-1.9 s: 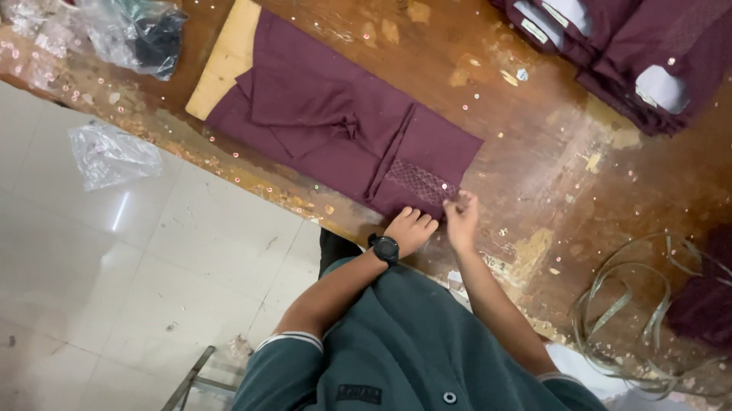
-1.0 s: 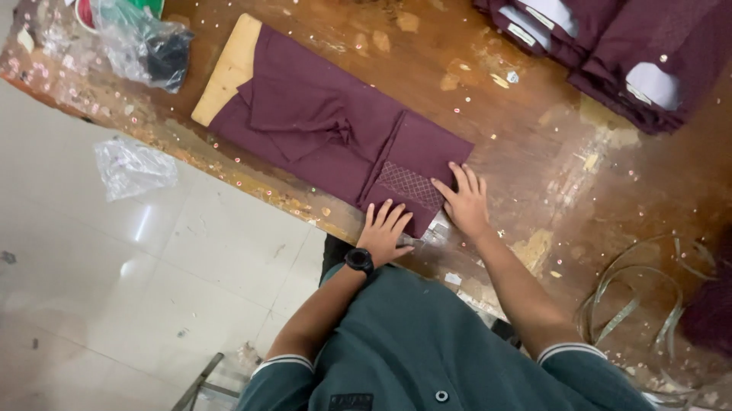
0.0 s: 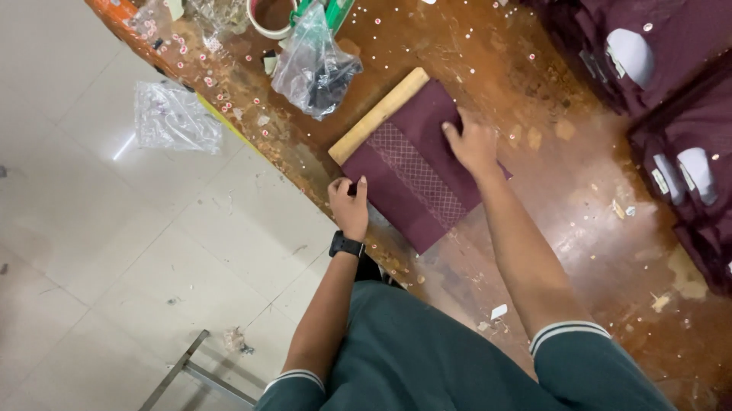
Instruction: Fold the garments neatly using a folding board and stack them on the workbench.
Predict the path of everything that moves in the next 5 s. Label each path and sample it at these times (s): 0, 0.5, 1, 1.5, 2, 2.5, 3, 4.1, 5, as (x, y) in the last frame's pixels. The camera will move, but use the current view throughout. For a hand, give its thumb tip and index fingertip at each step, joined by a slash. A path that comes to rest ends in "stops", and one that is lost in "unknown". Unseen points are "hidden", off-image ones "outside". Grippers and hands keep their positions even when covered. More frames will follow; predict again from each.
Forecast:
wooden folding board: (379, 115) (472, 211) (445, 245) (475, 260) (571, 260) (605, 136) stops
maroon embroidered shirt: (421, 166) (452, 163) (426, 171) (421, 157) (424, 156) (433, 179) outside hidden hidden
left hand: (360, 178)/(357, 186) (384, 234)/(382, 238) (392, 263)/(395, 250) (393, 235)/(380, 228) (382, 197)/(373, 188) (407, 183)/(417, 155) (247, 103)/(192, 72) (325, 241)/(314, 221) outside
right hand: (447, 125)/(459, 109) (527, 168)/(527, 163) (477, 245)/(473, 242) (521, 317)/(520, 318) (525, 229)/(535, 226) (472, 194)/(473, 187) (368, 7)/outside (337, 214)/(330, 194) outside/(122, 396)

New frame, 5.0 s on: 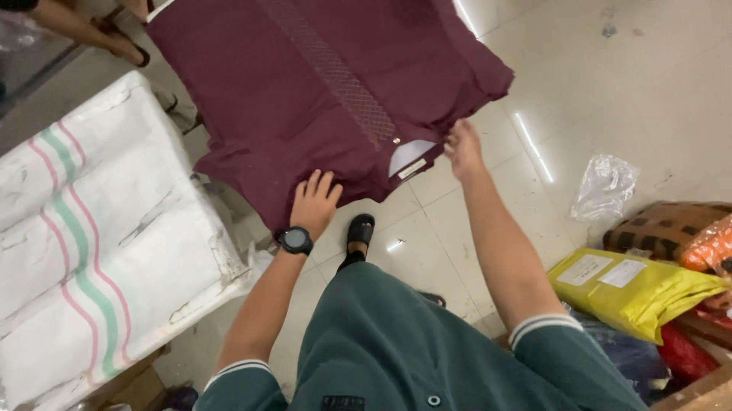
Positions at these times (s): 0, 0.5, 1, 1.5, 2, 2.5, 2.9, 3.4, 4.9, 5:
maroon embroidered shirt: (332, 91) (412, 90) (677, 396) outside outside outside outside stops
left hand: (332, 198)/(338, 187) (380, 189)/(392, 182) outside outside outside outside outside outside outside outside
right hand: (457, 123)/(463, 123) (561, 207)/(567, 197) outside outside outside outside outside outside outside outside

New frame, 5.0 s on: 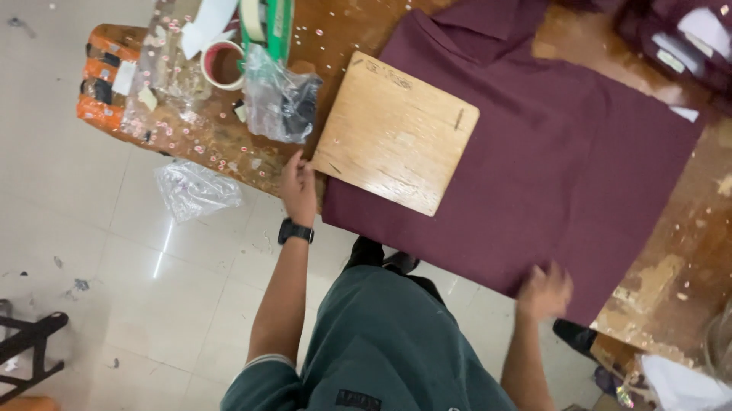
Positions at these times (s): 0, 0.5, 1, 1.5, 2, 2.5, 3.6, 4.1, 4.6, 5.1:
maroon embroidered shirt: (520, 166) (514, 199) (525, 185) (533, 154) (533, 154) (529, 164) (528, 200) (514, 187) (479, 173) (482, 178)
left hand: (307, 168)/(300, 154) (344, 250)/(344, 238) (372, 159)/(368, 145) (439, 186)/(448, 166) (453, 61)/(449, 49) (438, 60)/(425, 62) (506, 184)/(509, 169) (600, 298)/(624, 267) (533, 248)/(518, 237) (544, 270)/(529, 239)
right hand: (539, 269)/(552, 267) (533, 319)/(516, 285) (634, 297)/(637, 292) (532, 229)/(558, 215) (641, 180)/(673, 170) (654, 177)/(667, 173) (588, 255)/(608, 237) (651, 210)/(663, 193) (610, 178)/(609, 159) (580, 228)/(564, 216)

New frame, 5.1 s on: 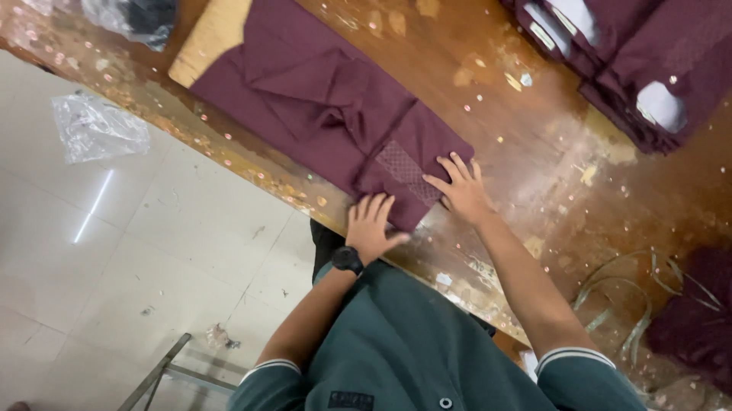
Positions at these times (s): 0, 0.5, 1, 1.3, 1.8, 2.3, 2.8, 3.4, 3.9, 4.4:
wooden folding board: (209, 40) (209, 40) (215, 23) (230, 9) (329, 158) (331, 163) (362, 171) (459, 120) (491, 137) (491, 137)
maroon embroidered shirt: (334, 112) (274, 69) (257, 56) (236, 30) (282, 84) (291, 89) (300, 88) (290, 86) (316, 126) (612, 4)
left hand: (402, 229)/(390, 194) (273, 97)/(284, 120) (204, 91)/(198, 102) (191, 84)/(179, 90) (264, 169)/(259, 157) (264, 158)/(258, 152) (258, 137)/(259, 139) (231, 121)/(230, 123) (274, 126)/(271, 128) outside
right hand: (444, 193)/(429, 178) (273, 42)/(283, 46) (268, 5)/outside outside (384, 103)/(366, 86) (377, 106)/(383, 94) (374, 187)/(373, 192) (407, 126)/(415, 123) (349, 141)/(357, 126) (622, 63)/(648, 44)

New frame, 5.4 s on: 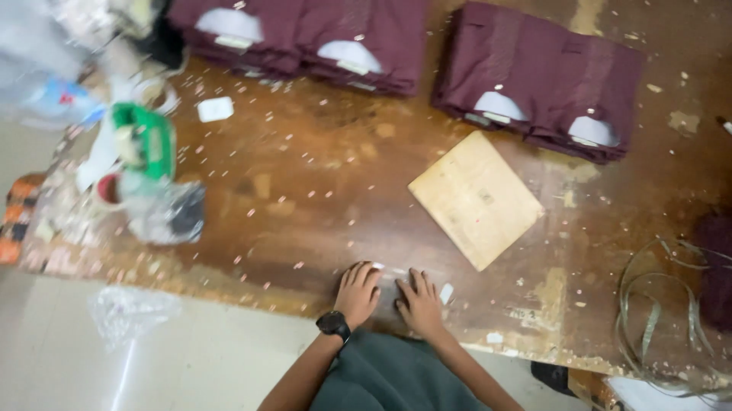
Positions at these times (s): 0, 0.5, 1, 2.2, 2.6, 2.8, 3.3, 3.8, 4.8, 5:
wooden folding board: (476, 200) (476, 200) (476, 200) (476, 200) (476, 200) (476, 200) (476, 200) (476, 200) (563, 209) (580, 210)
maroon embroidered shirt: hidden outside outside outside outside outside (514, 340) (371, 200) (396, 210) (396, 210)
left hand: (379, 287)/(380, 271) (307, 387)/(298, 368) outside outside outside outside (370, 382)/(363, 388) (232, 266)/(217, 252) (446, 229)/(446, 209) (447, 237)/(449, 214)
right hand: (400, 300)/(398, 278) (318, 375)/(300, 357) outside outside outside outside (579, 185)/(596, 177) (348, 209)/(353, 186) (538, 202)/(543, 202) (537, 204)/(548, 202)

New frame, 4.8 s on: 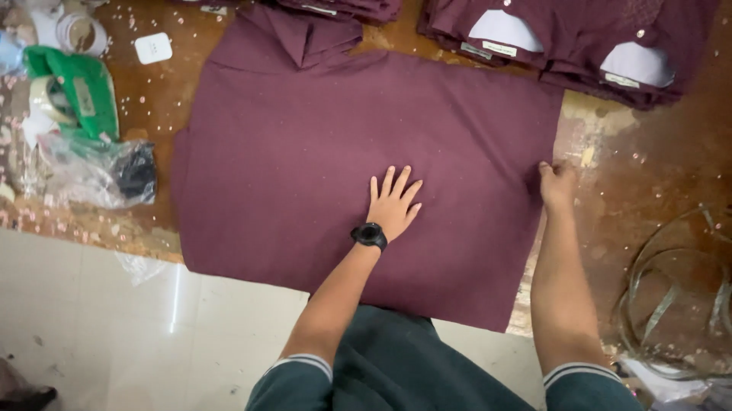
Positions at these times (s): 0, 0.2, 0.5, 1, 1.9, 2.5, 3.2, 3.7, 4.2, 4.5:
wooden folding board: (572, 152) (590, 163) (619, 182) (523, 155) (233, 170) (217, 154) stops
maroon embroidered shirt: (366, 177) (366, 177) (366, 177) (366, 177) (366, 177) (386, 192) (376, 180) (378, 168) (380, 152) (378, 156)
left hand: (416, 204)/(418, 180) (418, 212)/(422, 186) (398, 208)/(403, 187) (201, 230)/(184, 211) (158, 213)/(154, 197) (232, 272)/(227, 255) (189, 159)/(179, 141) (286, 215)/(288, 191) (244, 63)/(235, 48) (240, 39)/(230, 48)
right hand: (544, 165)/(551, 164) (534, 172)/(550, 168) (654, 233)/(670, 233) (597, 158)/(573, 126) (382, 285)/(391, 275) (417, 295)/(405, 278) (490, 268)/(511, 264) (395, 241)/(408, 223) (507, 120)/(516, 104) (516, 111)/(519, 95)

